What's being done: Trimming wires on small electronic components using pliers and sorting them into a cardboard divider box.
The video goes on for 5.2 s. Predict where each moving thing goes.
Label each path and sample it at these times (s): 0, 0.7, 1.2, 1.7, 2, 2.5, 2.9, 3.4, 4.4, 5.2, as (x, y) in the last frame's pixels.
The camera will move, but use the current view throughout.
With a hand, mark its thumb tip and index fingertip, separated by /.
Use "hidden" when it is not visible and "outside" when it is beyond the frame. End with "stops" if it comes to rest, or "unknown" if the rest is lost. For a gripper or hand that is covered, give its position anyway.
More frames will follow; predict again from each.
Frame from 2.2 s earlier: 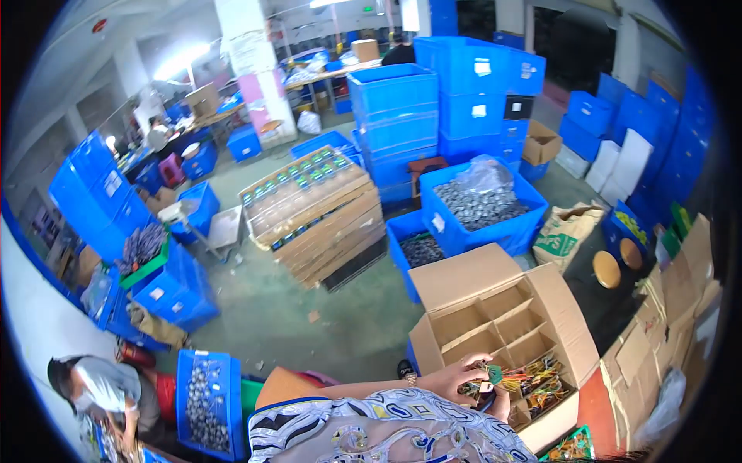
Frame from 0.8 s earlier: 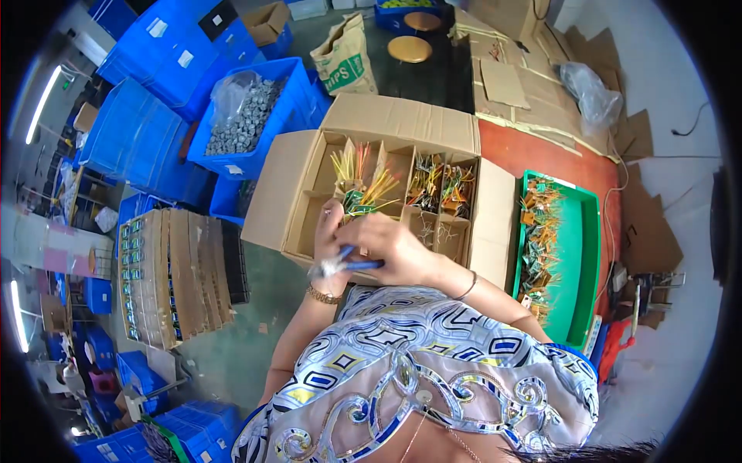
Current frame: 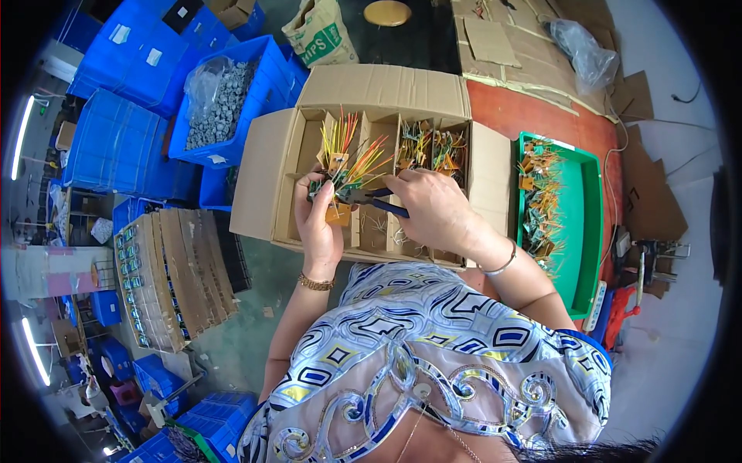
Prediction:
blue-handled cutting pliers: (373, 200) (384, 196) (389, 194) (391, 193) (385, 192) (407, 171) (351, 188) (376, 190) (399, 185) (401, 186)
bunch of small wired circuit boards: (342, 176) (352, 184) (354, 182) (357, 180) (355, 177) (348, 176) (337, 178) (322, 179) (340, 186) (355, 194)
left hand: (326, 186)/(326, 177) (333, 183)/(339, 178) (333, 180)/(341, 176) (336, 177)/(342, 170) (335, 180)/(341, 171) (319, 175)/(356, 153) (305, 188)/(357, 159) (293, 191)/(326, 152) (310, 214)/(334, 164) (350, 227)/(350, 181)
right hand: (405, 209)/(398, 187) (410, 216)/(398, 203) (409, 218)/(395, 211) (407, 216)/(394, 211) (411, 218)/(397, 211) (386, 190)/(393, 182) (364, 200)/(369, 180) (366, 196)/(376, 185) (431, 196)/(423, 162) (437, 188)/(425, 151)

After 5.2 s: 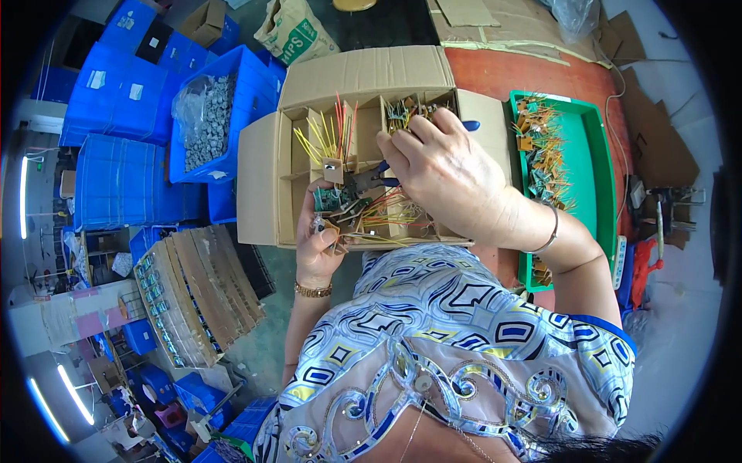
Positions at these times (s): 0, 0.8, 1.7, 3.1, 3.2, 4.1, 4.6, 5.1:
blue-handled cutting pliers: (378, 178) (393, 174) (424, 152) (552, 274) (560, 273) (453, 164) (401, 144) (419, 164)
bunch of small wired circuit boards: (336, 194) (343, 193) (323, 190) (545, 263) (547, 259) (547, 249) stops
bunch of small wired circuit boards: (401, 116) (401, 116) (401, 116) (401, 116) (401, 116) (388, 124) (373, 121) (347, 145)
left hand: (334, 229)/(331, 181) (331, 226)/(333, 177) (330, 194)/(319, 186) (391, 160)/(386, 152) (392, 152)/(386, 141) (396, 151)/(378, 122) (375, 132)/(364, 117) (313, 153)/(349, 140)
right hand: (417, 173)/(395, 138) (426, 180)/(415, 161) (405, 185)/(415, 175) (548, 256)/(551, 261) (555, 253)/(559, 258) (439, 155)/(440, 154) (385, 155)/(394, 141) (411, 193)/(405, 155)

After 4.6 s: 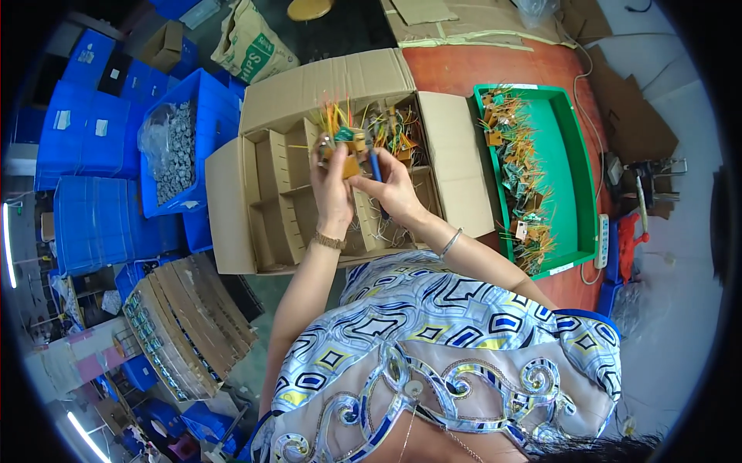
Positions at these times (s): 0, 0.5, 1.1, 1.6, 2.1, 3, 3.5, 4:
blue-handled cutting pliers: (372, 160) (394, 182) (358, 192) (357, 187) (357, 182) (365, 193) (361, 167) (378, 151)
bunch of small wired circuit boards: (341, 141) (319, 172) (319, 178) (320, 172) (321, 174) (323, 181) (321, 179) (307, 177)
left hand: (344, 150)/(330, 135) (282, 181)/(318, 162) (291, 201)/(314, 167) (308, 196)/(299, 179) (310, 200)/(300, 178) (320, 216)/(295, 182) (307, 200)/(304, 170) (293, 197)/(291, 177)
right hand: (357, 174)/(364, 157) (389, 213)/(378, 173) (399, 204)/(388, 167) (395, 199)/(382, 163) (401, 193)/(385, 155) (401, 202)/(393, 172) (356, 200)/(358, 181) (362, 182)/(367, 173)

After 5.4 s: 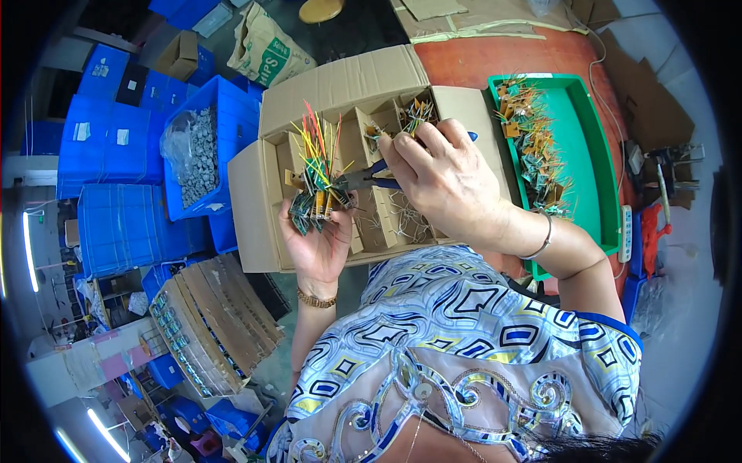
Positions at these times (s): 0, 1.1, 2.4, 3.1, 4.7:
blue-handled cutting pliers: (371, 177) (390, 154) (416, 177) (451, 177) (410, 113)
bunch of small wired circuit boards: (318, 189) (329, 181) (352, 167) (429, 170) hidden
left hand: (286, 199)/(322, 172) (301, 195)/(317, 173) (325, 188)/(332, 169) (427, 209)/(418, 172) (350, 166)/(354, 163)
right hand: (413, 180)/(393, 138) (410, 176)/(402, 158) (401, 206)/(406, 183) (432, 196)/(429, 183) (431, 114)/(419, 102)

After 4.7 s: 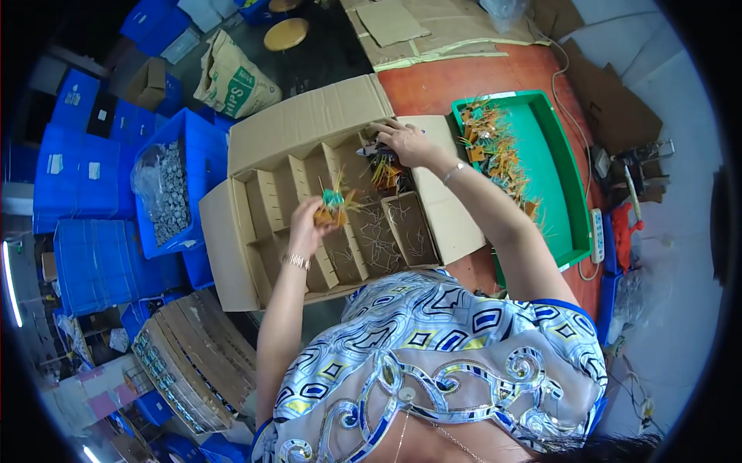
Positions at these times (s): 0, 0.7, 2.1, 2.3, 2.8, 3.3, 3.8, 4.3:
blue-handled cutting pliers: (376, 147) (371, 218) (349, 253) (351, 253) (356, 212) (345, 229) (329, 234) (328, 231)
bunch of small wired circuit boards: (334, 208) (325, 208) (309, 238) (312, 237) (311, 237) (301, 234) (310, 234) (300, 232)
left hand: (321, 204)/(324, 201) (341, 227)/(304, 206) (329, 270)/(293, 233) (332, 269)/(295, 234) (277, 268)/(298, 231) (273, 257)/(290, 227) (283, 253)/(296, 227) (274, 252)/(294, 229)
right hand: (396, 147)/(384, 136) (353, 240)/(359, 222) (387, 252)/(374, 228) (387, 253)/(377, 232) (355, 251)/(360, 238) (341, 245)/(348, 229) (339, 244)/(342, 227) (336, 243)/(339, 227)

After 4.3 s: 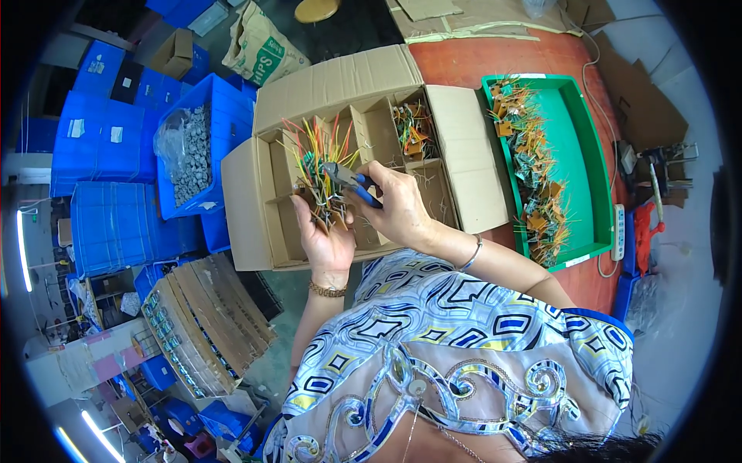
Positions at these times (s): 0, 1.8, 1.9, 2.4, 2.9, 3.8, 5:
blue-handled cutting pliers: (351, 183) (385, 194) (377, 192) (370, 197) (369, 198) (428, 134) (391, 173)
bunch of small wired circuit boards: (322, 183) (306, 197) (310, 196) (312, 198) (318, 200) (317, 196) (346, 206)
left hand: (293, 201)/(316, 180) (294, 200)/(315, 175) (299, 202)/(320, 178) (291, 204)/(317, 186) (292, 205)/(320, 192) (298, 205)/(322, 181) (323, 205)/(345, 195)
right hand: (358, 196)/(363, 179) (417, 212)/(405, 176) (408, 206)/(395, 171) (404, 202)/(388, 166) (400, 200)/(392, 170) (384, 188)/(384, 180) (370, 197)/(378, 186)

